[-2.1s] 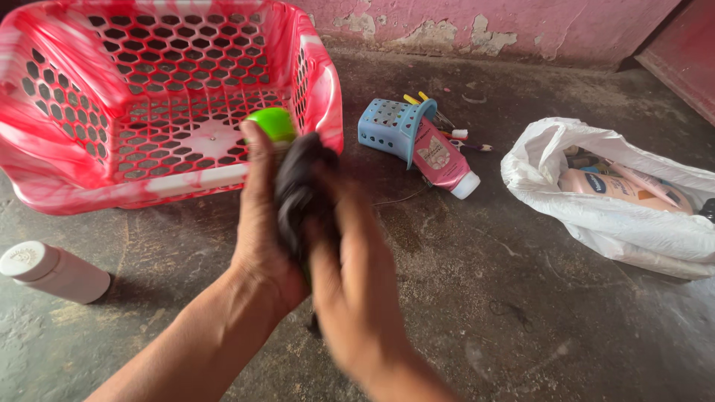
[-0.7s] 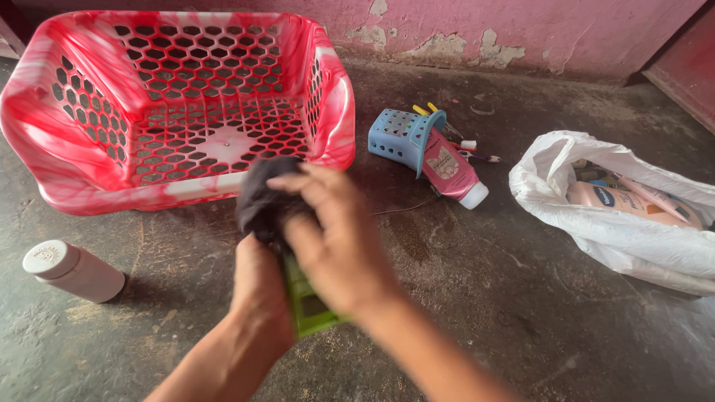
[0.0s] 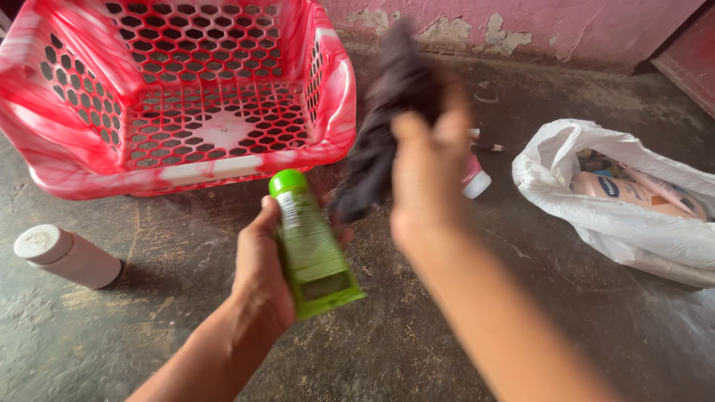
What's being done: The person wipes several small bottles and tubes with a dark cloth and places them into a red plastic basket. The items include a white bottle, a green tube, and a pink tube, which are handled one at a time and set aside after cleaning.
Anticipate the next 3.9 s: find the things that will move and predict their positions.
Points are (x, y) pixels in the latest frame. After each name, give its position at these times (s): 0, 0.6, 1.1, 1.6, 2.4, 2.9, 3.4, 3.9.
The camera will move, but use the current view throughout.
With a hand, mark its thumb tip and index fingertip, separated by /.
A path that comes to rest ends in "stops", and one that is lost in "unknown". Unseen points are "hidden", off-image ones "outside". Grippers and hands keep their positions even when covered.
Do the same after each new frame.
green tube: (311, 243) (272, 231) (298, 243) (251, 185) (292, 250) (313, 255) (281, 246) (318, 234)
dark cloth: (388, 123) (328, 234) (301, 156) (261, 238) (355, 239) (401, 305) (371, 284) (387, 240)
left hand: (268, 195)/(314, 201) (223, 199)/(278, 185) (268, 169)/(343, 171) (198, 150)/(268, 149) (312, 266)/(328, 243) (333, 261)/(357, 232) (321, 252)/(330, 231) (355, 253)/(343, 193)
right hand: (396, 118)/(421, 67) (338, 220)/(334, 177) (306, 164)/(325, 135) (287, 278)/(263, 215) (371, 201)/(365, 215) (369, 221)/(346, 240) (358, 217)/(342, 249) (403, 181)/(379, 206)

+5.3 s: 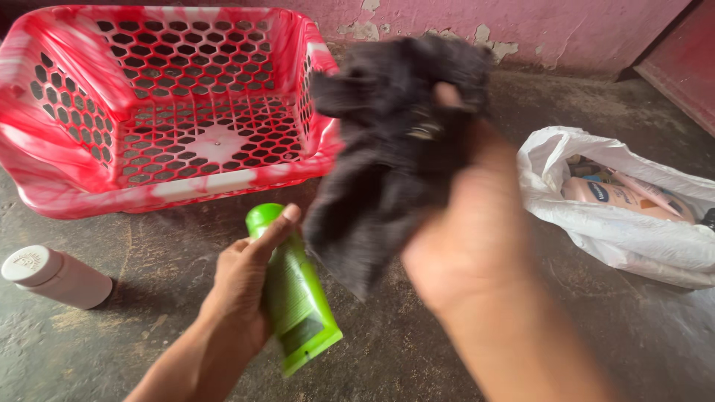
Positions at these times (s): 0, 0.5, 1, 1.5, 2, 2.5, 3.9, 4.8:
green tube: (290, 287) (275, 245) (270, 226) (295, 317) (209, 227) (276, 295) (333, 254) (260, 279)
dark cloth: (391, 151) (294, 278) (316, 257) (280, 253) (224, 312) (292, 210) (397, 281) (328, 282)
left hand: (283, 210)/(293, 228) (245, 199)/(281, 216) (196, 166)/(257, 175) (269, 215)/(295, 216) (182, 180)/(224, 175) (270, 184)/(336, 174) (338, 268)/(333, 220) (233, 206)/(279, 201)
right hand: (440, 108)/(411, 92) (304, 325)/(283, 273) (331, 221)/(335, 261) (286, 232)/(297, 196) (262, 355)/(222, 299) (264, 251)/(270, 182) (402, 235)/(369, 250) (347, 287)/(335, 240)

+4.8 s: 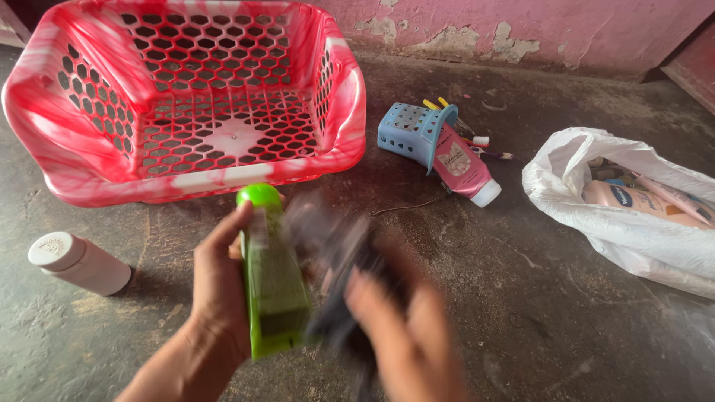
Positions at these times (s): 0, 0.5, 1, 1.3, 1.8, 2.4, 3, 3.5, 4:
green tube: (271, 274) (261, 213) (258, 205) (287, 262) (300, 301) (299, 251) (274, 268) (282, 241) (228, 219)
dark cloth: (341, 279) (262, 286) (261, 259) (299, 215) (322, 232) (355, 276) (355, 258) (368, 262) (225, 279)
left hand: (247, 200)/(292, 197) (238, 203)/(287, 194) (236, 197)/(307, 195) (255, 191)/(319, 187) (341, 236)/(348, 245) (302, 283)/(288, 229) (294, 283)/(324, 233) (325, 256)/(312, 216) (180, 189)/(259, 196)
right hand: (359, 285)/(349, 237) (274, 344)/(263, 280) (256, 321)/(263, 257) (299, 239)/(313, 186) (340, 226)/(333, 198) (376, 232)/(339, 251) (355, 216)/(363, 233) (383, 223)/(358, 239) (239, 330)/(218, 272)

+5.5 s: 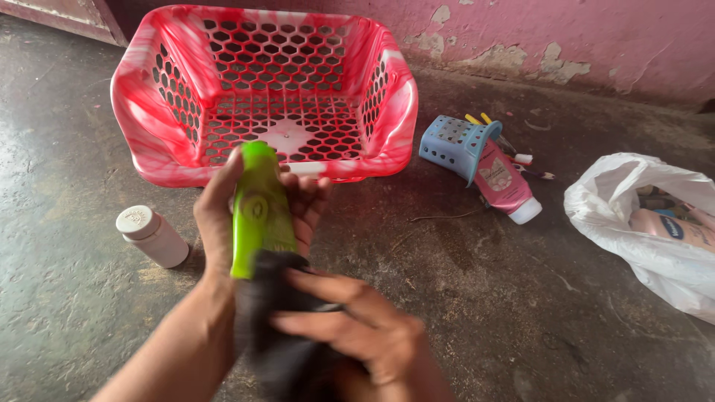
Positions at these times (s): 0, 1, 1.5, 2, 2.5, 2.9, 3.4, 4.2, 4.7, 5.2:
green tube: (260, 218) (303, 283) (313, 323) (302, 297) (163, 301) (136, 316) (126, 309) (126, 309) (126, 309) (144, 314)
dark cloth: (285, 324) (401, 338) (348, 283) (357, 304) (316, 300) (290, 288) (446, 267) (601, 264) (496, 333) (496, 333)
left hand: (234, 158)/(277, 166) (337, 290)/(352, 258) (350, 299)/(311, 213) (317, 317)/(331, 207) (209, 308)/(180, 255) (169, 320)/(147, 276) (179, 287)/(190, 267) (345, 262)/(380, 238) (269, 277)/(279, 242) (191, 308)/(162, 265)
right hand: (329, 348)/(285, 324) (381, 259)/(359, 295) (326, 248)/(336, 240) (356, 257)/(350, 260) (305, 255)/(302, 252) (285, 236)/(284, 242) (411, 241)/(403, 246) (553, 254)/(534, 242) (509, 367)/(472, 294) (430, 336)/(395, 280)

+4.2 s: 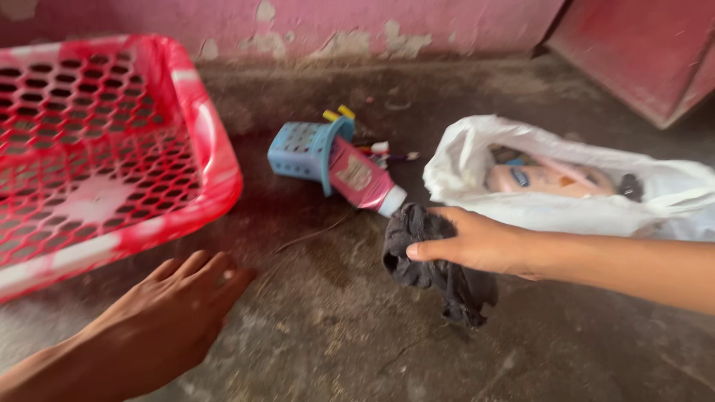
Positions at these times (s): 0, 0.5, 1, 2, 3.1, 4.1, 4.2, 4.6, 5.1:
green tube: outside outside outside (101, 9) (8, 187) (26, 185) stops
dark cloth: (438, 262) (351, 376) (351, 376) (351, 376) (351, 376) (351, 376) (351, 376) hidden hidden
white bottle: outside outside outside outside outside outside outside outside (109, 140)
left hand: (206, 328)/(248, 283) (95, 390)/(98, 341) outside (136, 189)/(107, 150) outside/(10, 226) outside outside outside (94, 197)/(80, 159)
right hand: (411, 254)/(406, 237) (398, 386)/(354, 315) outside/(237, 348) (120, 46)/(134, 78) (13, 199)/(42, 204) outside (20, 363)/outside outside (113, 172)/(121, 132)

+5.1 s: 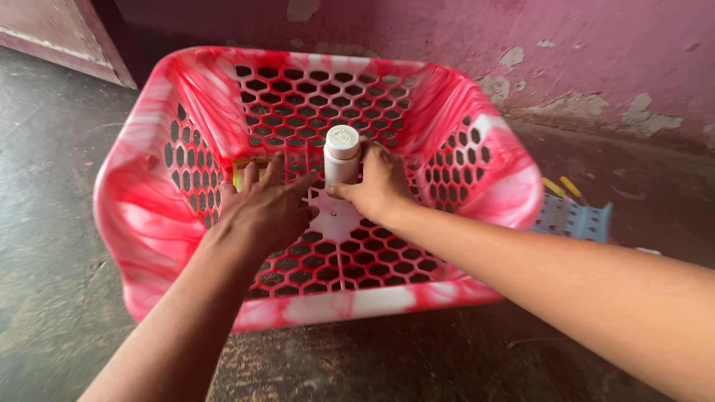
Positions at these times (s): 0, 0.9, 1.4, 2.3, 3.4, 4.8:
white bottle: (342, 162) (297, 138) (300, 146) stops
pink tube with white cap: (633, 296) (633, 296) (633, 296) (633, 296) (599, 269) outside
left hand: (310, 213)/(308, 171) (295, 223)/(278, 173) (306, 221)/(282, 176) outside (568, 371)/(561, 302) outside
right hand: (330, 192)/(348, 154) (288, 169)/(311, 129) (313, 195)/(354, 147) outside (587, 316)/(594, 246) outside

